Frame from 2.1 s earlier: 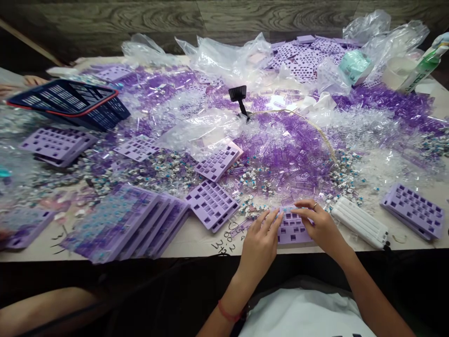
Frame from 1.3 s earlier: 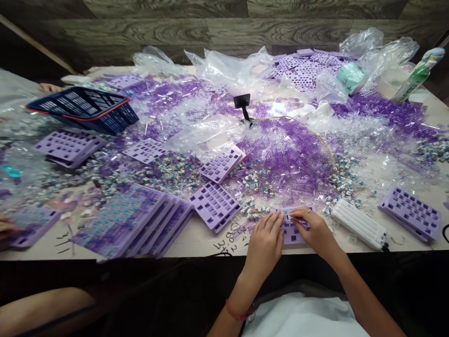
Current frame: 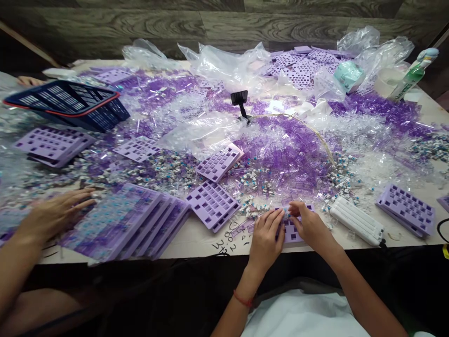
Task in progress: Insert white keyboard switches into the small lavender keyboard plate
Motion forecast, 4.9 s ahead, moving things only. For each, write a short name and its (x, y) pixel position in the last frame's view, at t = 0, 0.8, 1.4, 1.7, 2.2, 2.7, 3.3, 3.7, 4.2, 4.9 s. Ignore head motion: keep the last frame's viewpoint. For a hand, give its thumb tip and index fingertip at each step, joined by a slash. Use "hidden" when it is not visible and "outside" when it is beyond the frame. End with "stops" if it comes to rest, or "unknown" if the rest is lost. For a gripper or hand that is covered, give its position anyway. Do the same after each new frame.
white keyboard switch with blue stem: hidden hidden hidden hidden hidden (246, 208) (245, 206) (261, 209) (287, 216) (285, 214)
left hand: (282, 226)/(286, 212) (281, 226)/(286, 211) (282, 226)/(285, 210) (281, 226)/(285, 210) (245, 210)/(249, 201) (250, 207)/(249, 199) (250, 203)/(250, 198) (258, 200)/(257, 196) (284, 216)/(289, 221) (280, 216)/(285, 213)
right hand: (294, 217)/(287, 206) (295, 217)/(283, 210) (294, 216)/(285, 210) (299, 215)/(297, 214) (300, 218)/(296, 221) (304, 219)/(300, 222) (306, 220)/(303, 223) (309, 221)/(305, 223) (298, 222)/(290, 216) (291, 216)/(287, 212)

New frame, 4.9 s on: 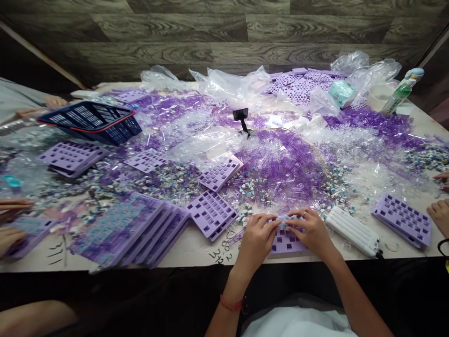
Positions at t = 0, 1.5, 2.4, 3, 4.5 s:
white keyboard switch with blue stem: hidden hidden (270, 203) (270, 204) (285, 223)
left hand: (276, 226)/(282, 222) (279, 238)/(284, 224) (271, 207)/(271, 201) (269, 206)/(270, 205) (287, 223)/(285, 226)

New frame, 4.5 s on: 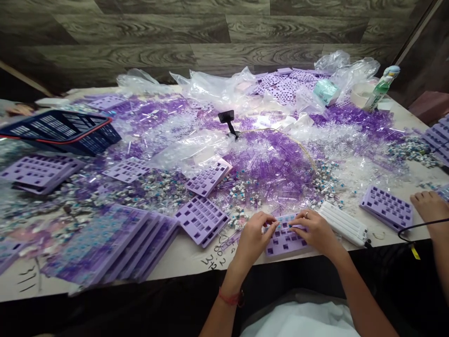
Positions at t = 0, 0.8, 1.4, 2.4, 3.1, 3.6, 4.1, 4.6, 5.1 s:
left hand: (279, 223)/(277, 226) (277, 228)/(279, 224) (277, 229)/(278, 224) (277, 232)/(278, 227) (276, 244)/(282, 228) (273, 237)/(281, 226) (253, 207)/(255, 202) (250, 207)/(252, 204) (250, 210)/(253, 205)
right hand: (292, 227)/(288, 225) (288, 225)/(284, 224) (288, 225)/(286, 224) (284, 229)/(280, 226) (283, 231)/(279, 230) (292, 230)/(280, 225) (293, 229)/(287, 225) stops

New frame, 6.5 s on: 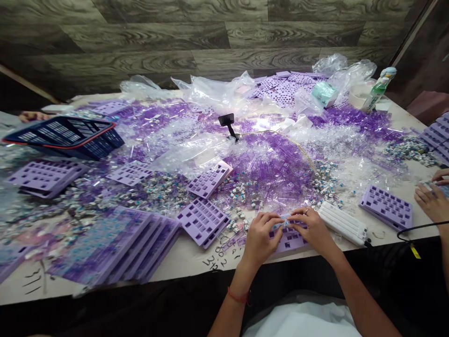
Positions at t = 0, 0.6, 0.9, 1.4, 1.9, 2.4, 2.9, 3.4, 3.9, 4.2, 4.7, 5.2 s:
left hand: (281, 226)/(285, 222) (284, 225)/(285, 223) (284, 225)/(285, 223) (283, 226)/(284, 224) (284, 226)/(284, 219) (287, 232)/(287, 225) (287, 235)/(288, 226) (285, 239)/(286, 228) (285, 240)/(287, 230) (284, 241)/(286, 230) stops
right hand: (291, 223)/(286, 220) (302, 219)/(299, 214) (301, 220)/(298, 215) (296, 221)/(293, 216) (297, 224)/(295, 219) (300, 233)/(298, 224) (304, 234)/(302, 226) (306, 238)/(304, 229) (305, 242)/(303, 231) (303, 242)/(301, 232) (303, 242)/(301, 232) (301, 246)/(299, 235)

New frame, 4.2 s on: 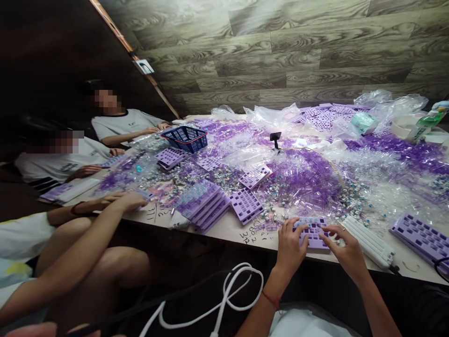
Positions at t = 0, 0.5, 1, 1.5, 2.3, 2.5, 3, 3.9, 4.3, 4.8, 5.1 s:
left hand: (304, 236)/(308, 227) (305, 236)/(308, 227) (303, 237)/(307, 229) (306, 240)/(309, 231) (310, 240)/(312, 230) (307, 237)/(308, 225) (301, 232)/(302, 218) (301, 232)/(303, 215) (301, 233)/(302, 219) (301, 231)/(302, 217) (305, 224)/(308, 220)
right hand: (321, 236)/(321, 230) (322, 236)/(321, 230) (319, 239)/(319, 232) (319, 243)/(318, 234) (323, 241)/(323, 232) (324, 239)/(324, 232) (322, 240)/(323, 233) (319, 235)/(319, 229) (314, 230)/(314, 225) (313, 224)/(311, 221) (318, 220)/(315, 216)

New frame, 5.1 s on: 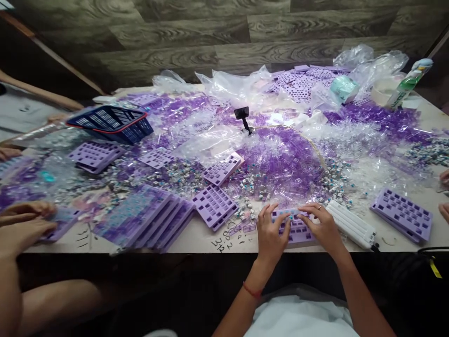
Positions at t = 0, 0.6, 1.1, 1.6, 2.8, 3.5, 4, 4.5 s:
right hand: (300, 216)/(297, 211) (305, 216)/(303, 211) (305, 216)/(302, 210) (306, 216)/(303, 210) (305, 216)/(302, 210) (295, 219)/(290, 215) (296, 217)/(290, 217) (297, 214)/(292, 221)

